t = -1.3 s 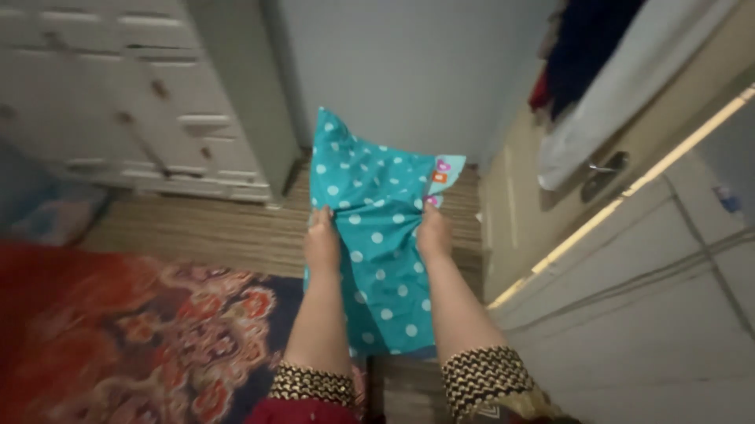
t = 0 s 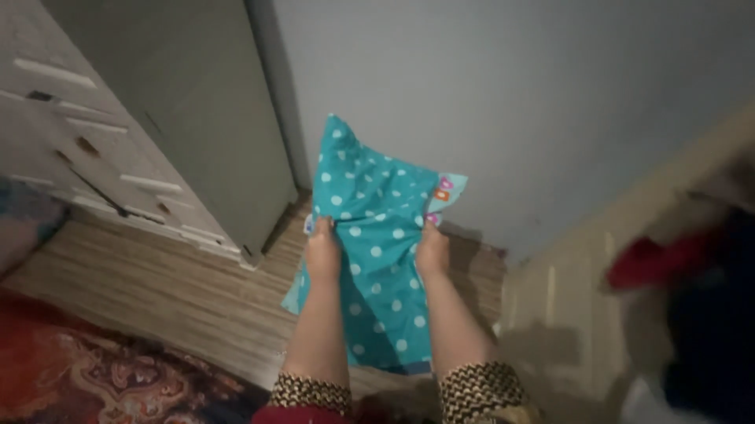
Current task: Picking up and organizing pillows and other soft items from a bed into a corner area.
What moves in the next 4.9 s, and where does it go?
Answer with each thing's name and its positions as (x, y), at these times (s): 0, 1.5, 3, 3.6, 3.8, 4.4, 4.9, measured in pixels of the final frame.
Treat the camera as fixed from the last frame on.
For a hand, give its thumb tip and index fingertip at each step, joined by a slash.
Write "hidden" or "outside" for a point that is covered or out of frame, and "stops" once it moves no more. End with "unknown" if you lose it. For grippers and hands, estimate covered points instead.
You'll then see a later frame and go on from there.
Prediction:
teal polka-dot pillow: (377, 253) (344, 182) (339, 215) stops
left hand: (328, 225)/(329, 217) (310, 174)/(314, 169) (319, 144)/(296, 130) (267, 171)/(231, 166) (242, 186)/(200, 183) (174, 264)/(107, 278) (109, 393)/outside
right hand: (428, 223)/(422, 227) (378, 183)/(378, 177) (328, 142)/(340, 118) (294, 159)/(291, 129) (270, 173)/(261, 138) (202, 241)/(176, 192) (129, 336)/(71, 284)

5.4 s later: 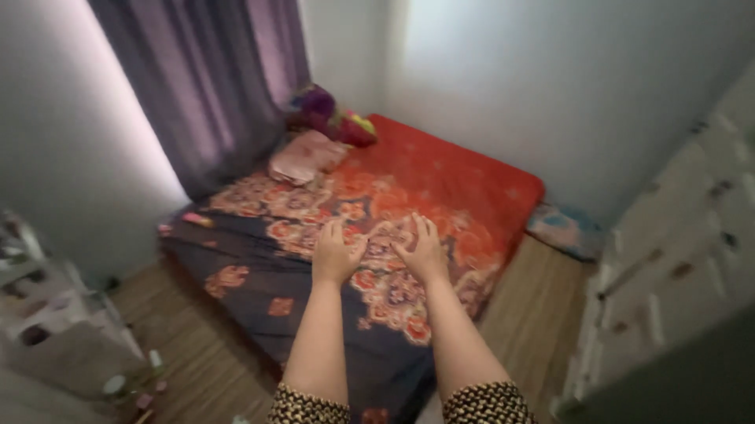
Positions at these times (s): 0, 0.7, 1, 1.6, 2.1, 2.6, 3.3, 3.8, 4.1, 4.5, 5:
left hand: (363, 240)/(342, 216) (239, 239)/(211, 224) (213, 227)/(183, 214) (169, 180)/(146, 168) (164, 142)/(146, 130) (185, 127)/(173, 115) (204, 111)/(198, 100) (235, 114)/(229, 102) (266, 106)/(261, 97) (282, 97)/(277, 89) (290, 97)/(285, 90)
right hand: (393, 245)/(415, 213) (274, 243)/(289, 211) (253, 224)/(263, 193) (208, 179)/(218, 156) (199, 144)/(211, 125) (213, 129)/(226, 115) (221, 119)/(235, 106) (245, 115)/(258, 103) (275, 105)/(287, 93) (299, 98)/(309, 84) (303, 99)/(313, 86)

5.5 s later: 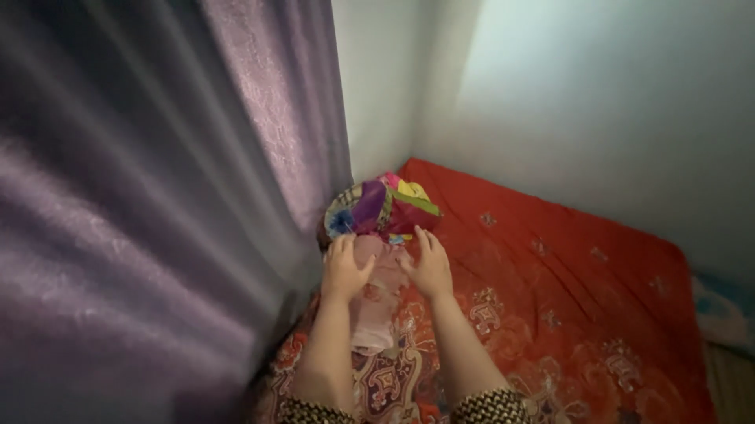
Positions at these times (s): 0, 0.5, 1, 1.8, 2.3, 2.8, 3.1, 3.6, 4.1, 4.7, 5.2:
pink floral pillow: (374, 292) (374, 292) (374, 292) (374, 292) (374, 292) (374, 292) (374, 292) (360, 285) (369, 265) (403, 211) (427, 177)
left hand: (373, 256)/(354, 232) (349, 213)/(333, 194) (352, 196)/(337, 182) (353, 207)/(344, 196) (350, 240)/(341, 230) (349, 264)/(346, 257) (348, 271)/(344, 259) (347, 279)/(343, 265) (361, 244)/(346, 234) (388, 212)/(384, 210) (410, 172)/(404, 165)
right hand: (400, 256)/(419, 222) (377, 212)/(394, 182) (377, 191)/(392, 164) (370, 210)/(383, 189) (370, 242)/(384, 228) (370, 274)/(382, 259) (367, 284)/(379, 269) (369, 290)/(379, 283) (387, 278)/(387, 278) (428, 220)/(428, 218) (458, 178)/(458, 175)

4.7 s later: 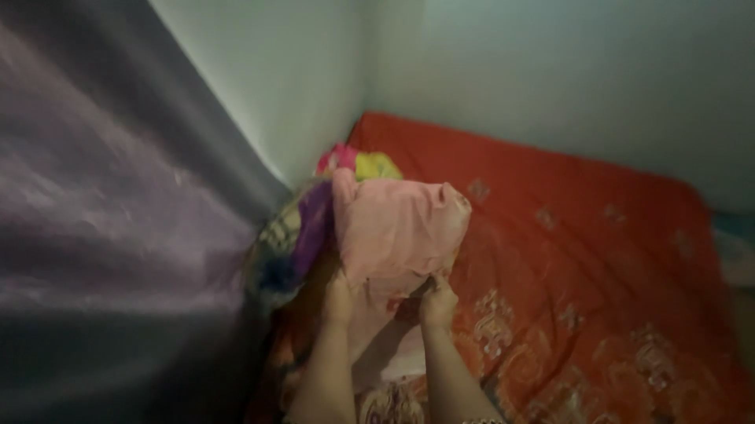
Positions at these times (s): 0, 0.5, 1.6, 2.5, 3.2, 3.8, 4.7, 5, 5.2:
pink floral pillow: (389, 283) (439, 277) outside outside hidden hidden hidden hidden hidden
left hand: (361, 279)/(352, 271) (397, 245)/(379, 227) outside outside unknown
right hand: (435, 277)/(433, 270) (521, 265)/(515, 248) outside unknown

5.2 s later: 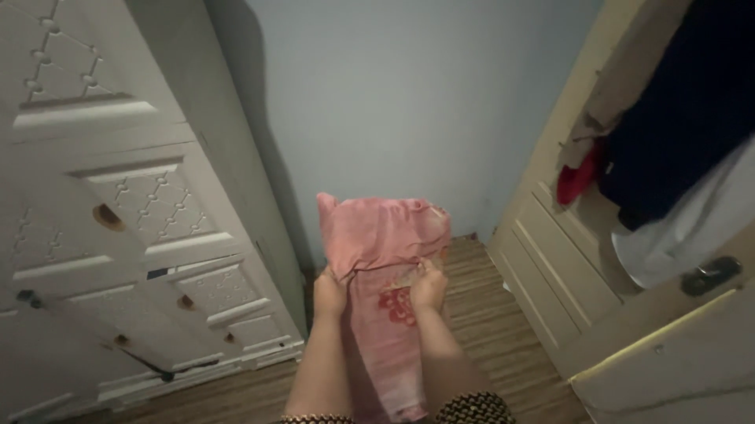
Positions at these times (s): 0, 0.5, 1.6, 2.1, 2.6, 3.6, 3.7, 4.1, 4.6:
pink floral pillow: (381, 294) (382, 255) (364, 275) (364, 275) (364, 275) (364, 275) (364, 275) (364, 275) hidden
left hand: (354, 271)/(337, 265) (359, 241)/(346, 241) (361, 232)/(344, 222) (331, 238)/(312, 229) (311, 237)/(289, 227) (215, 290)/(176, 288) (198, 303)/(154, 304) (125, 395)/(58, 419) outside
right hand: (421, 262)/(421, 257) (411, 234)/(411, 230) (379, 224)/(387, 212) (344, 230)/(351, 213) (321, 228)/(325, 206) (225, 271)/(219, 238) (210, 285)/(202, 250) (143, 366)/(118, 331) outside

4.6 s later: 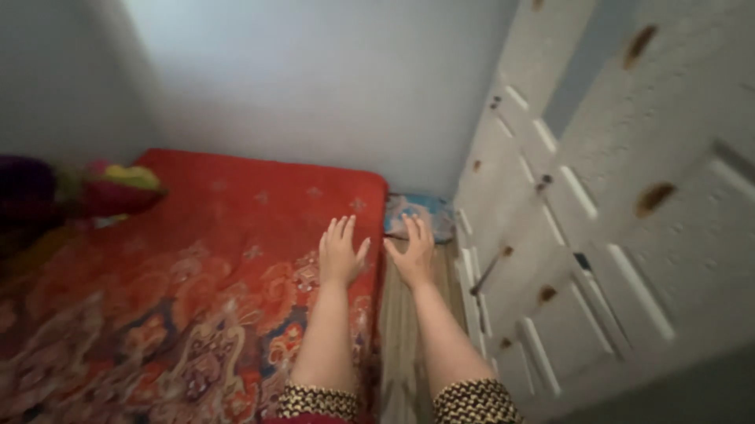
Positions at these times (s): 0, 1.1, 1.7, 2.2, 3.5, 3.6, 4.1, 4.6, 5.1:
left hand: (368, 240)/(350, 215) (236, 254)/(211, 244) (132, 250)/(101, 240) (101, 241)/(66, 237) outside outside outside (1, 119)/outside outside
right hand: (385, 241)/(407, 213) (256, 245)/(265, 213) (161, 235)/(170, 203) (127, 228)/(131, 197) outside outside outside (22, 120)/(12, 94) (17, 116)/(4, 93)

